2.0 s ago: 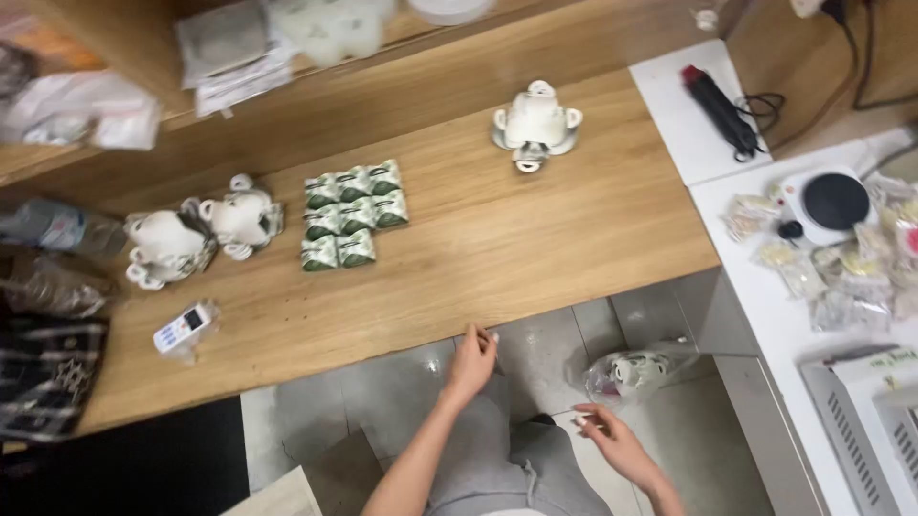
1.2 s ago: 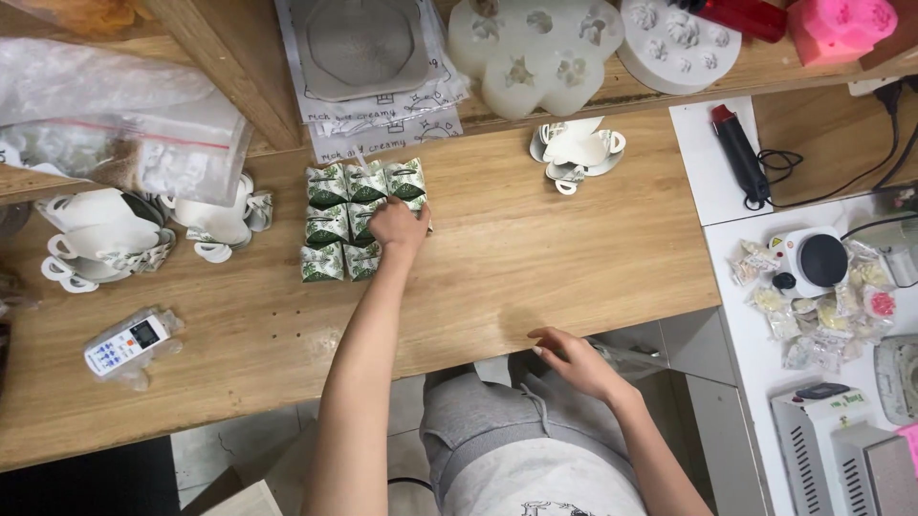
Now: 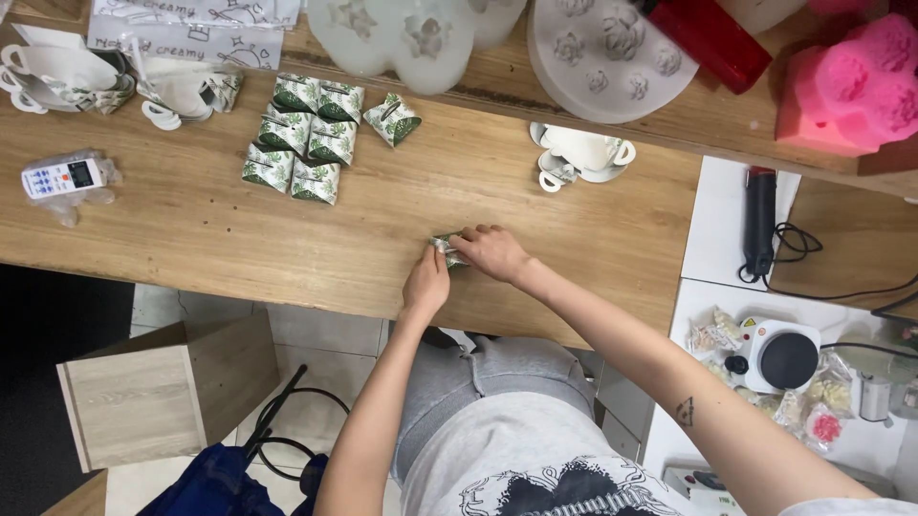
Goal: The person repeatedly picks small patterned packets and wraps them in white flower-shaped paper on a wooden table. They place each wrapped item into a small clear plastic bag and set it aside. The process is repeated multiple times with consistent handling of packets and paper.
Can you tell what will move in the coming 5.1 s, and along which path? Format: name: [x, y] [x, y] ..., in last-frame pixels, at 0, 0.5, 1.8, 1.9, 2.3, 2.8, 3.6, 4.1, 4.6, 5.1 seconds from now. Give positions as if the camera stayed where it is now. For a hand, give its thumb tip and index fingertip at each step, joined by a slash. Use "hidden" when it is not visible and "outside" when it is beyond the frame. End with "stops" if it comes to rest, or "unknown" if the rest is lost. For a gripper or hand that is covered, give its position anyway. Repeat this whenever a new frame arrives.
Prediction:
leaf-patterned folding paper box: [450, 249] [471, 256] [464, 252] [464, 253] [469, 259] [483, 265] [497, 256] [490, 253] [488, 251] [497, 277]
bagged green flower candle: hidden hidden hidden hidden hidden hidden hidden [493, 258] [500, 269] [565, 284]
left hand: [439, 249]/[436, 251] [459, 253]/[460, 254] [486, 266]/[478, 269] [495, 272]/[484, 276] [499, 299]/[496, 297] [475, 275]/[474, 276] [482, 261]/[482, 268] [471, 263]/[470, 257] [512, 292]/[471, 233] [508, 315]/[469, 239]
right hand: [458, 259]/[457, 244] [489, 266]/[474, 257] [479, 305]/[491, 295] [475, 323]/[482, 309] [495, 263]/[476, 256] [499, 272]/[500, 265] [506, 274]/[510, 245] [538, 240]/[537, 225] [503, 281]/[495, 239] [555, 295]/[564, 277]

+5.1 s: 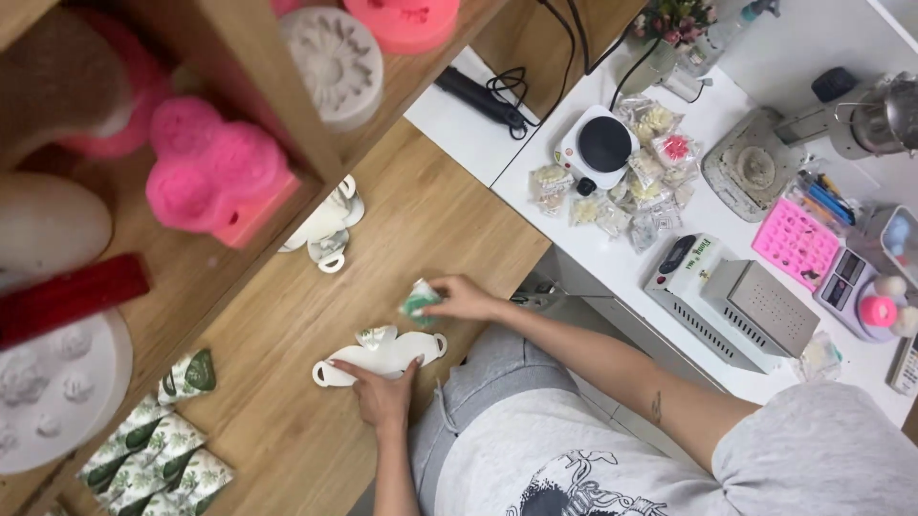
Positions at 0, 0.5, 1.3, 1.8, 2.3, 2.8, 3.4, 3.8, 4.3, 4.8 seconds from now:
leaf-patterned folding paper box: [380, 354] [385, 369] [386, 346] [335, 252] hidden hidden hidden [311, 249] stops
leaf-patterned folding paper box: [188, 376] [188, 376] [188, 376] [188, 376] hidden hidden hidden [321, 351] [346, 365] [355, 361]
bagged green flower candle: [419, 301] [518, 156] stops
left hand: [419, 363]/[328, 363] [419, 374]/[346, 367] [391, 369]/[350, 361] [356, 356]/[322, 352] [374, 375]/[338, 363] [333, 381]/[296, 389] [233, 354]/[214, 351] [336, 355]/[307, 325] [362, 363]/[355, 370] [347, 356]/[350, 354]
right hand: [424, 314]/[417, 293] [512, 196]/[515, 189] [417, 334]/[416, 318] [330, 213]/[326, 199] [333, 204]/[340, 178] [345, 199]/[345, 176] [440, 331]/[428, 318] [359, 334]/[347, 315] [366, 353]/[352, 345] [375, 354]/[362, 352]

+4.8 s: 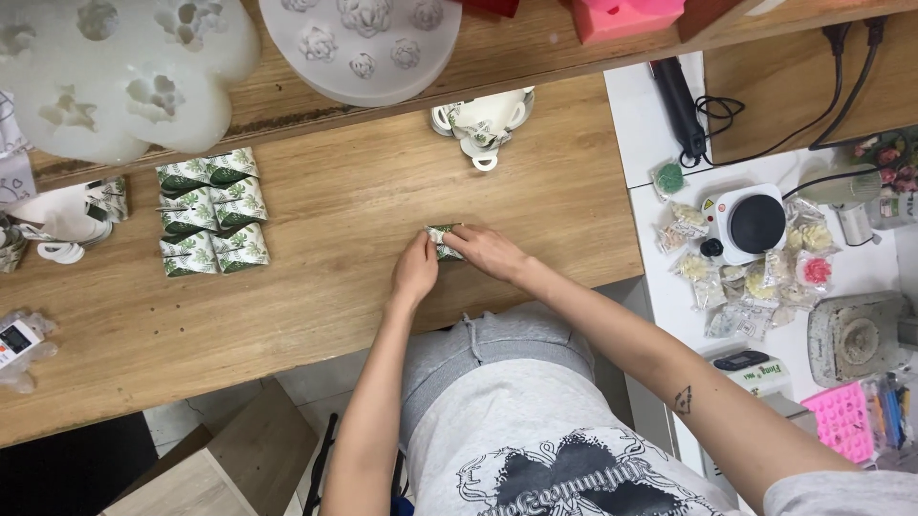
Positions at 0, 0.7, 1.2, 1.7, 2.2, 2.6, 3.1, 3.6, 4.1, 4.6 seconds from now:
leaf-patterned folding paper box: [485, 118] [485, 118] [485, 118] [485, 118] [485, 118] [485, 118] [485, 118] [485, 118] [488, 121] [444, 145]
leaf-patterned folding paper box: [445, 242] [445, 238] [436, 242] [434, 246] [447, 247] [447, 243] [453, 236] [463, 234] [464, 229] [457, 235]
stack of flower-shaped paper wrappers: [483, 128] [483, 128] [483, 128] [483, 128] [483, 128] [483, 128] [483, 128] [483, 128] [487, 130] [451, 159]
left hand: [430, 237]/[430, 238] [438, 243]/[437, 245] [451, 240]/[415, 243] [469, 260]/[463, 262] [448, 253]/[451, 262] [455, 247]/[453, 255] [470, 268]/[463, 237] [466, 273]/[463, 258] [446, 265]/[442, 250] [452, 184]/[424, 169]
right hand: [460, 250]/[451, 241] [454, 255]/[455, 230] [470, 255]/[462, 239] [452, 239]/[444, 233] [465, 245]/[471, 240] [471, 243]/[471, 241] [477, 248]/[449, 215] [515, 115]/[544, 120] [504, 118]/[514, 108] [487, 150]/[498, 138]

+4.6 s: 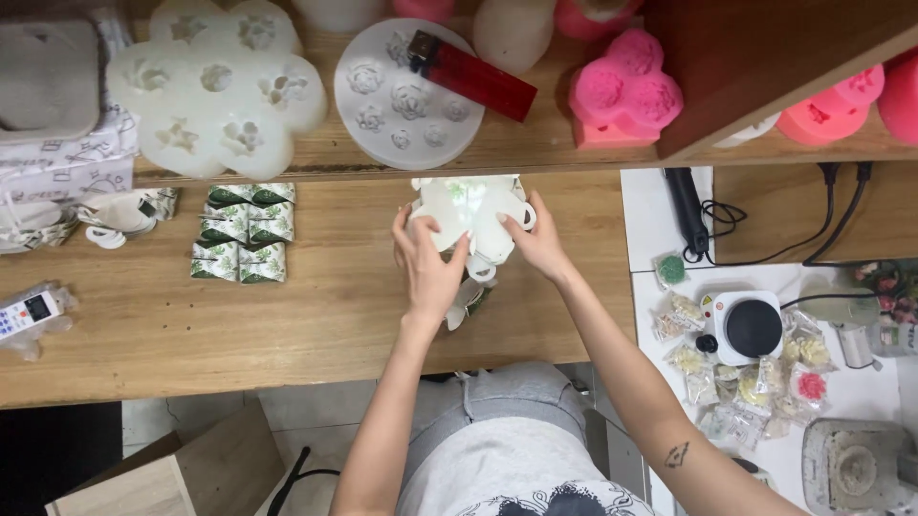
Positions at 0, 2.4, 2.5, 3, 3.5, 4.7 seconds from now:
leaf-patterned folding paper box: [468, 209] outside outside outside outside outside
stack of flower-shaped paper wrappers: [470, 219] outside outside outside outside outside
white remote in plastic wrap: [27, 312] outside outside outside [80, 402] outside
left hand: [467, 240]/[444, 222] outside outside outside [23, 349]/[7, 345] outside
right hand: [504, 212]/[515, 203] [26, 347]/[4, 306] [39, 351]/[20, 304] [65, 373]/[87, 335] [189, 392]/[209, 374] outside

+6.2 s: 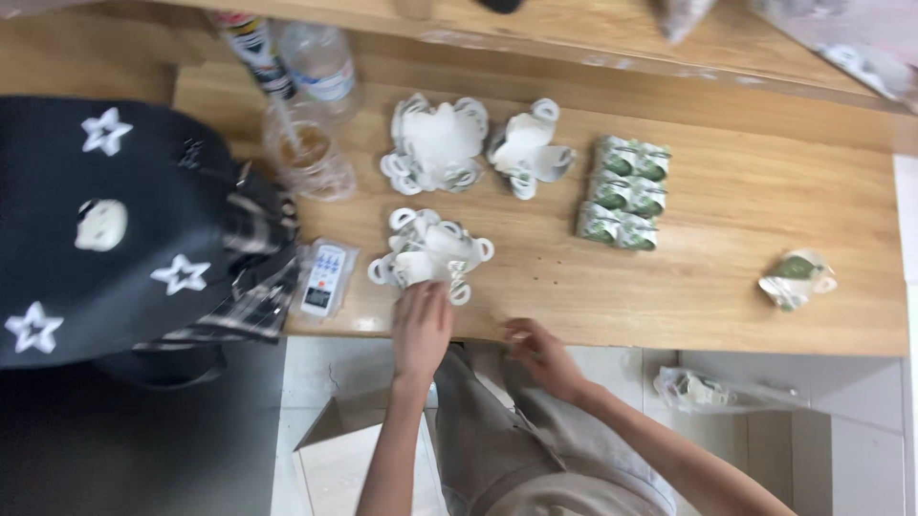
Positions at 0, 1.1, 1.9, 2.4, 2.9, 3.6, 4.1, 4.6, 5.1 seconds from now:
leaf-patterned folding paper box: [796, 278] [796, 278] [799, 280] [754, 293] [763, 293] [734, 298] [738, 300] [719, 290] [731, 285]
bagged white flower candle: hidden hidden hidden [728, 289] [738, 291] outside outside outside [860, 374]
left hand: [435, 297]/[430, 284] [573, 277]/[573, 268] [766, 313]/[773, 300] [729, 322]/[720, 264] [727, 323]/[732, 272] [698, 328]/[717, 267] [702, 329]/[722, 268] [686, 318]/[709, 258] [704, 307]/[715, 261]
right hand: [518, 353]/[508, 325] [776, 344]/[778, 342] [765, 303]/[774, 288] [726, 291]/[739, 281] [733, 296]/[754, 286] outside outside outside [874, 384]/[878, 376]

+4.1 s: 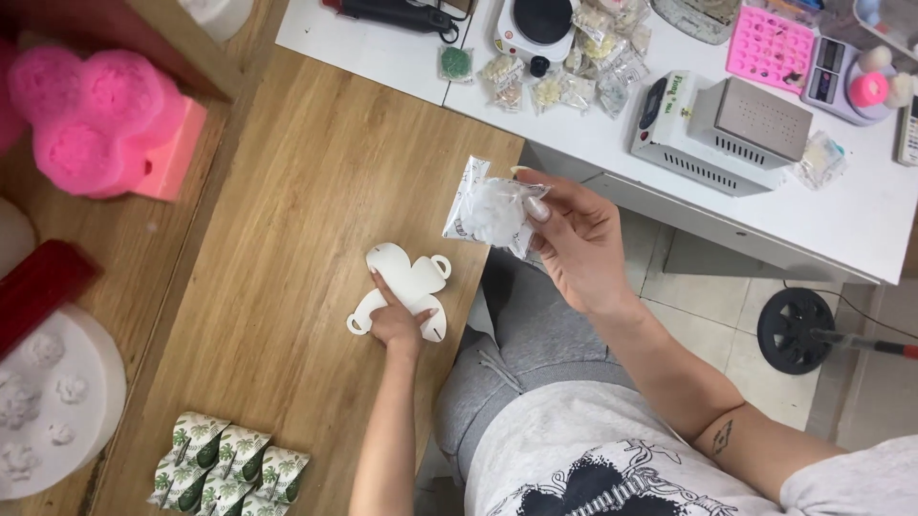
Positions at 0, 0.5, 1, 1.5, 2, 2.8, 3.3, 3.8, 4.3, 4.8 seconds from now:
leaf-patterned folding paper box: [403, 292] [385, 310] [376, 314] [385, 290] [248, 334] [238, 360] stops
leaf-patterned folding paper box: [281, 474] [281, 474] [281, 474] [281, 474] [281, 474] [262, 477] [327, 407] [385, 329] [397, 326] [379, 312]
bagged white flower candle: [492, 211] [520, 119] [565, 105] [592, 99] hidden hidden hidden hidden hidden hidden
left hand: [436, 315]/[366, 273] [419, 330]/[350, 286] [406, 323]/[344, 318] [376, 323]/[368, 326] [271, 348]/[258, 353] [270, 464]/[260, 515] [329, 402]/[334, 425] [396, 335]/[378, 336] [390, 331]/[392, 325] [372, 324]/[374, 321]
right hand: [541, 207]/[527, 180] [550, 114]/[537, 97] [582, 101]/[576, 85] [612, 88]/[633, 65] [572, 86]/[580, 61] [422, 201]/[414, 178] [389, 349]/[370, 348] [406, 341]/[386, 331] [410, 326]/[389, 335] [398, 320]/[366, 300]

